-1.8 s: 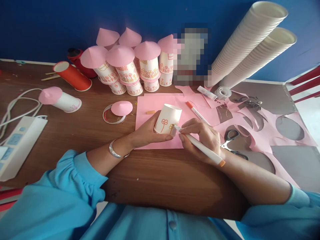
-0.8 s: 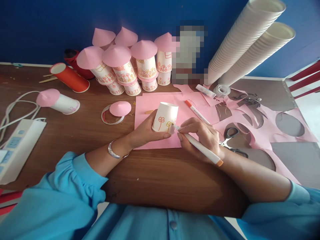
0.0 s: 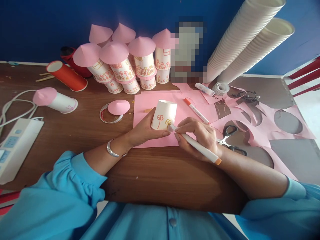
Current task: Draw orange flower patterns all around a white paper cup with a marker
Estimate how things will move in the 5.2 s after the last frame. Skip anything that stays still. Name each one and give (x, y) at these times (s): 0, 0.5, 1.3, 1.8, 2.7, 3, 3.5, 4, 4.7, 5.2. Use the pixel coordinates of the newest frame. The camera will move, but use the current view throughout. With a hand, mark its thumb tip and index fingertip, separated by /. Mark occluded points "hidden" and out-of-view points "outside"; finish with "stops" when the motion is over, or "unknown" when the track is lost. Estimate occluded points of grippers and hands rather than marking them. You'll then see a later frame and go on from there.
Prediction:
white marker with orange end: (197, 145) (192, 121) (186, 123) (187, 128) (197, 148) stops
left hand: (172, 133)/(168, 113) (165, 134)/(169, 112) (173, 132)/(168, 112) (170, 138)/(172, 115) (172, 135)/(167, 113) stops
right hand: (178, 132)/(177, 135) (168, 136)/(179, 103) (168, 133)/(177, 107) (169, 135)/(174, 112) (177, 135)/(176, 137) (176, 134)/(176, 136) (175, 135)/(174, 136) (177, 132)/(175, 135) (177, 135)/(175, 137) (176, 135)/(174, 137)

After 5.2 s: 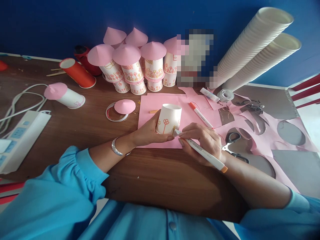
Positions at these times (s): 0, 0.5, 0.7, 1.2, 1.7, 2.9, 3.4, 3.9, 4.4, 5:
white marker with orange end: (201, 151) (200, 150) (201, 150) (201, 150) (202, 149) (202, 149) (201, 151) (208, 137) (197, 126) (200, 130)
left hand: (177, 139)/(173, 118) (177, 141)/(173, 117) (177, 140)/(174, 118) (177, 140)/(173, 118) (177, 140)/(173, 118) (176, 138)/(172, 118) (177, 137)/(173, 118) (173, 137)/(170, 112) (174, 141)/(173, 108) (175, 135)/(171, 113)
right hand: (181, 137)/(180, 139) (180, 137)/(179, 139) (181, 135)/(182, 139) (182, 136)/(181, 138) (183, 134)/(182, 137) (184, 133)/(183, 137) (181, 136)/(180, 137) (191, 133)/(191, 119) (174, 131)/(185, 109) (177, 136)/(193, 108)

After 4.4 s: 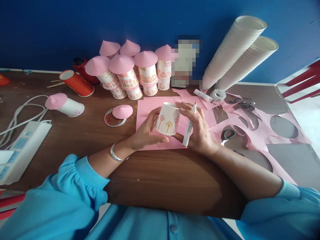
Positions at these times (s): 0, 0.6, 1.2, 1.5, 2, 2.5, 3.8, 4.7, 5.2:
white marker with orange end: (190, 126) (192, 129) (197, 142) stops
left hand: (170, 142)/(167, 110) (171, 135)/(167, 115) (166, 135)/(166, 116) (166, 136)/(166, 118) (167, 136)/(167, 118) stops
right hand: (170, 132)/(177, 111) (172, 137)/(183, 109) (181, 135)/(181, 134) (180, 135)/(179, 136) (179, 135)/(178, 135) (179, 134)/(179, 135) (177, 137)/(177, 138) (179, 135)/(179, 136) (180, 134)/(179, 135)

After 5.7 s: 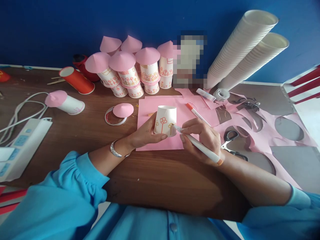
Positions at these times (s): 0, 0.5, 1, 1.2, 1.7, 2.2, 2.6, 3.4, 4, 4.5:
white marker with orange end: (198, 145) (198, 146) (198, 146) (198, 146) (198, 146) (198, 147) (193, 123) (192, 123) (204, 149) (194, 149)
left hand: (169, 137)/(170, 118) (168, 137)/(169, 118) (167, 138)/(169, 118) (167, 137)/(169, 119) (168, 136)/(168, 117) (167, 136)/(169, 116) (165, 138)/(172, 116) (172, 136)/(173, 117) (172, 133)/(169, 118) (175, 134)/(169, 117)
right hand: (182, 134)/(182, 136) (182, 135)/(181, 137) (182, 134)/(182, 136) (183, 134)/(181, 136) (182, 135)/(181, 137) (183, 139)/(180, 135) (170, 139)/(182, 105) (171, 134)/(182, 106) (186, 141)/(177, 128) (179, 137)/(179, 138)

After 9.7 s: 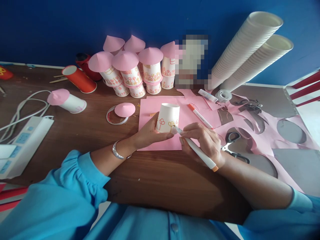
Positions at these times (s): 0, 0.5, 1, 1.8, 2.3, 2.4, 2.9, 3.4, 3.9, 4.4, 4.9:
white marker with orange end: (197, 148) (195, 150) (195, 125) (196, 124) (192, 125) (193, 124) (195, 124) stops
left hand: (178, 135)/(170, 120) (178, 135)/(170, 119) (172, 137)/(172, 120) (170, 136)/(173, 115) (176, 139)/(172, 118) (175, 139)/(171, 116) (175, 139)/(172, 114) (164, 130)/(176, 121) (169, 133)/(174, 119) (172, 136)/(173, 117) (170, 139)/(177, 119)
right hand: (183, 134)/(181, 138) (181, 137)/(179, 138) (172, 137)/(184, 110) (172, 138)/(186, 107) (171, 137)/(182, 110) (172, 138)/(183, 110) (172, 138)/(185, 110) (173, 139)/(185, 109) (173, 137)/(187, 109) (173, 138)/(185, 110) (174, 140)/(186, 111)

